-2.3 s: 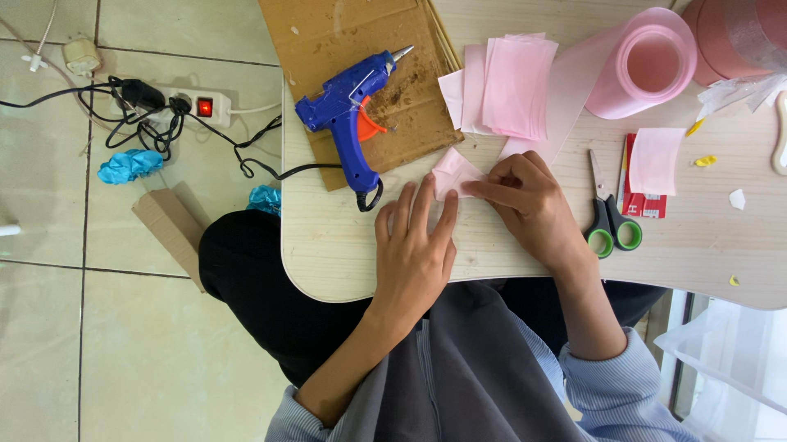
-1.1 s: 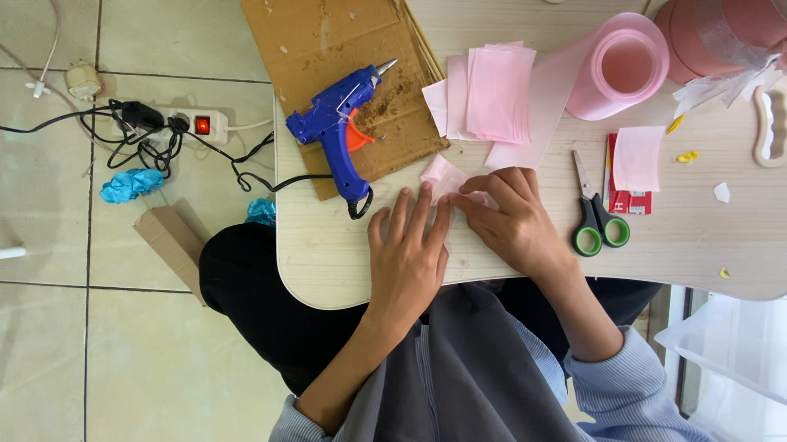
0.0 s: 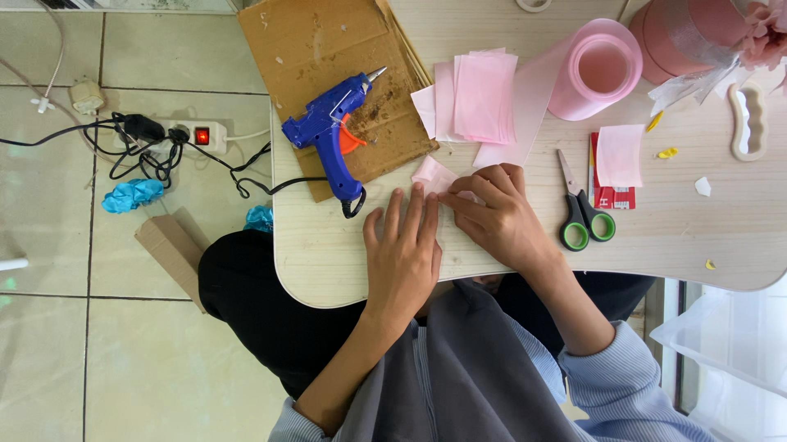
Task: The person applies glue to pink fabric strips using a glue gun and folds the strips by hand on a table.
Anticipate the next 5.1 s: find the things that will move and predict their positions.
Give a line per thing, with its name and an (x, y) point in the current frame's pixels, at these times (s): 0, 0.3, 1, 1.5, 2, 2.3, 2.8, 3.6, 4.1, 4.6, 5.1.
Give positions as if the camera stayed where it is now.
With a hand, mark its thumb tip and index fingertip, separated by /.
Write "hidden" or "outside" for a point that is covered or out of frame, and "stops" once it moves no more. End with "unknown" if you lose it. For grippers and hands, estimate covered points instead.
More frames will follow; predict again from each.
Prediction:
blue hot glue gun: (325, 124) (325, 124) (325, 124) (325, 124) (325, 124) (325, 124) (324, 125) (317, 147) (419, 148) (503, 222) (501, 218)
brown cardboard sheet: (337, 90) (337, 90) (337, 90) (337, 90) (337, 90) (337, 90) (337, 90) (317, 114) (303, 110) stops
left hand: (431, 232)/(437, 197) (431, 232)/(436, 196) (430, 233)/(435, 197) (432, 235)/(436, 199) (429, 235)/(432, 202) (432, 237)/(430, 204) (442, 242)/(428, 213) (443, 227)/(425, 199) (436, 230)/(418, 196) (434, 225)/(434, 194) (436, 228)/(433, 194)
right hand: (457, 199)/(446, 202) (456, 199)/(445, 201) (457, 199)/(448, 201) (459, 199)/(449, 199) (461, 199)/(449, 200) (426, 178)/(422, 169) (330, 184)/(359, 145) (333, 207)/(362, 173) (405, 212)/(414, 205) (486, 267)/(478, 254) (492, 260)/(481, 250)

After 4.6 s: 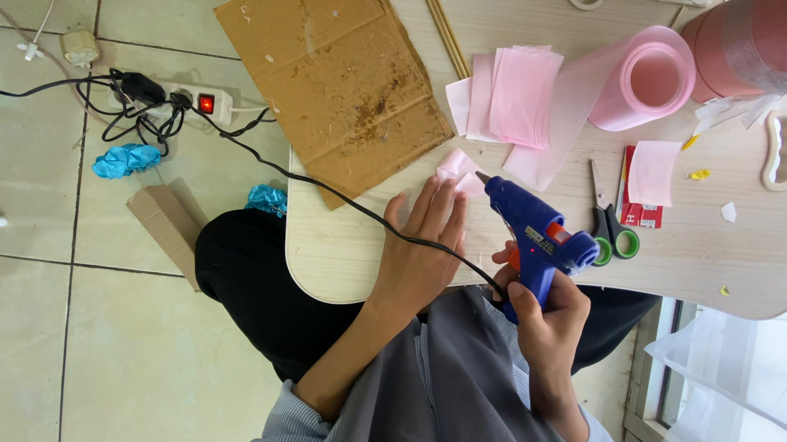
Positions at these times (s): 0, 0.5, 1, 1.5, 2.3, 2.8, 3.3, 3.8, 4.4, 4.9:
blue hot glue gun: (536, 232) (532, 227) (526, 225) (524, 225) (533, 215) (474, 161) (342, 124) stops
right hand: (514, 278)/(503, 262) (518, 270)/(505, 257) (516, 268)/(502, 261) (501, 268)/(492, 263) (504, 258)/(497, 257) (473, 220)/(458, 206) (346, 172)/(379, 139) (501, 198)/(496, 190) (479, 213)/(475, 214) (477, 207)/(478, 206)

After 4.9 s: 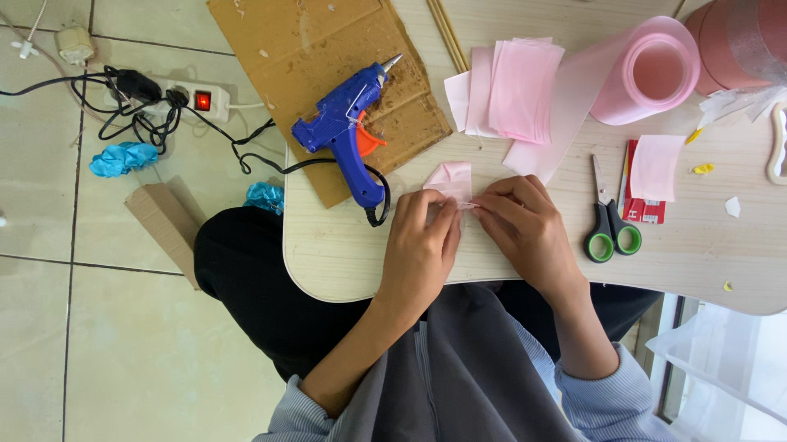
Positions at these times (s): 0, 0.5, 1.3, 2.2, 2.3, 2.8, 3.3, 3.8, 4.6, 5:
folded pink fabric petal: (451, 183) (451, 184) (451, 182) (450, 182) (450, 182) (451, 182) (452, 184) (453, 182) (479, 195) (477, 196)
left hand: (458, 213)/(456, 205) (457, 205)/(450, 211) (454, 199)/(446, 215) (457, 218)/(457, 200) (457, 218)/(455, 200) (457, 219)/(456, 200) (450, 222)/(454, 207) (446, 228)/(452, 215) (471, 209)/(465, 203) (467, 205)/(463, 203)
right hand: (476, 205)/(477, 203) (468, 208)/(476, 206) (470, 199)/(477, 203) (470, 204)/(467, 198) (471, 208)/(465, 202) (470, 209)/(468, 208) (530, 212)/(519, 203) (472, 198)/(468, 199) (489, 200)/(494, 192) (484, 201)/(495, 191)

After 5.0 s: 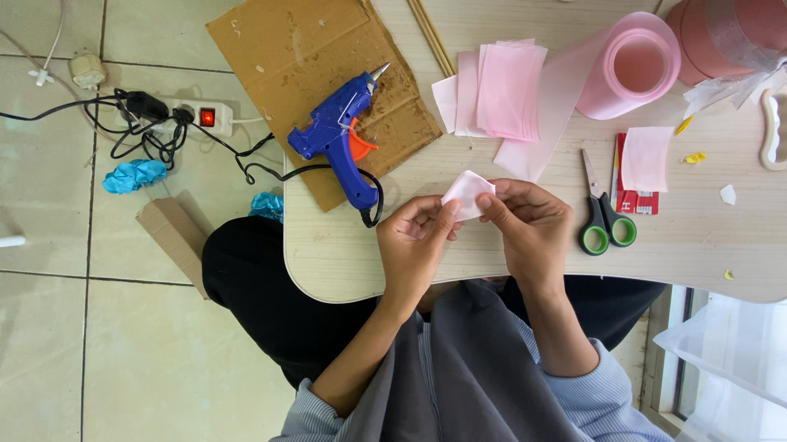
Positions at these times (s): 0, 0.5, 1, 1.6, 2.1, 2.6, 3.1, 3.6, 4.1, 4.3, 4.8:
folded pink fabric petal: (469, 194) (469, 192) (467, 189) (466, 187) (469, 184) (473, 180) (473, 181) (477, 183) (471, 182) stops
left hand: (459, 203)/(455, 201) (455, 201)/(452, 197) (450, 200)/(447, 191) (459, 198)/(446, 196) (463, 202)/(454, 191) (462, 201)/(454, 188) stops

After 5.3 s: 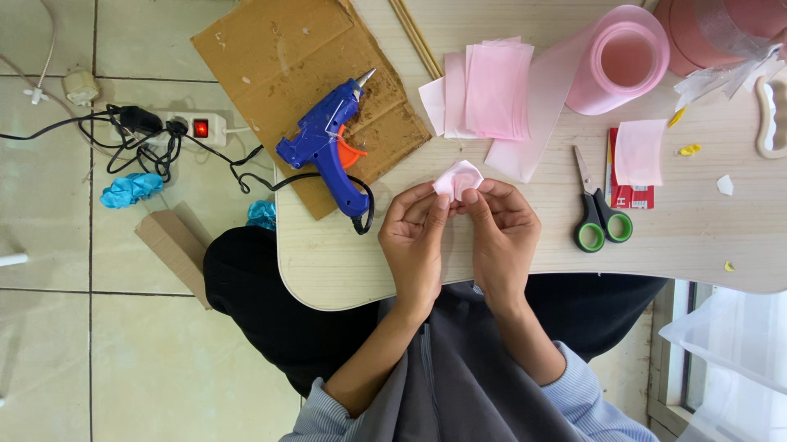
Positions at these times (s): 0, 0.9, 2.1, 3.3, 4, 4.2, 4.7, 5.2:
blue hot glue gun: (318, 136) (318, 136) (318, 136) (318, 136) (322, 138) (320, 137) (394, 134) (527, 221)
folded pink fabric petal: (459, 180) (466, 180) hidden (560, 144) stops
pink fabric strip: hidden hidden hidden (428, 190) (432, 182) (430, 178) (437, 148) (433, 171)
left hand: (446, 195)/(435, 181) (449, 199)/(434, 183) (452, 206)/(447, 199) (444, 241)/(439, 224) (438, 241)/(438, 211) (442, 242)/(439, 210) (448, 244)/(435, 211) (453, 246)/(438, 203)
right hand: (468, 190)/(473, 185) (485, 189)/(489, 185) (492, 140)/(505, 106) (455, 230)/(450, 231) (322, 208)/(362, 152) (341, 200)/(365, 156) (396, 194)/(382, 158) (502, 255)/(493, 282)

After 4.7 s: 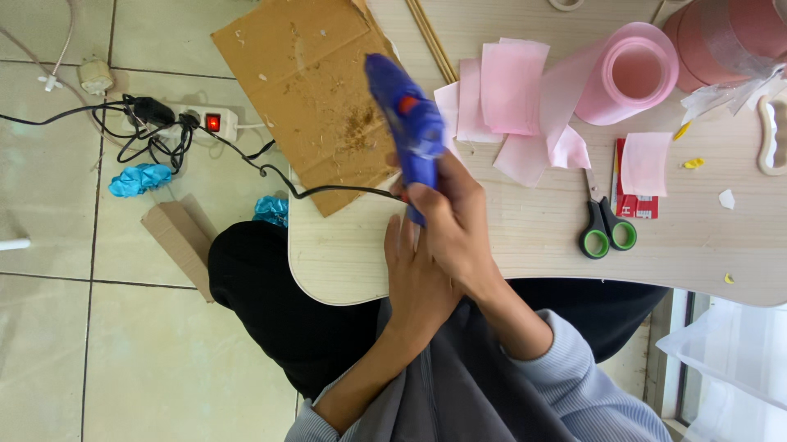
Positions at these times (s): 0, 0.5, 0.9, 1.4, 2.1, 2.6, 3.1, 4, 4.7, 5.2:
blue hot glue gun: (413, 133) (538, 223) (514, 227) (504, 229) (506, 228) (512, 226) (514, 223) (521, 219) (324, 140) (322, 144)
pink fabric strip: (451, 150) (446, 172) stops
right hand: (413, 190)/(400, 155) (512, 255)/(501, 281) (497, 258)/(488, 262) (492, 262)/(490, 278) (494, 260)/(493, 286) (499, 256)/(497, 289) (501, 253)/(499, 292) (505, 252)/(495, 272) (333, 188)/(364, 161) (499, 192)/(479, 182)

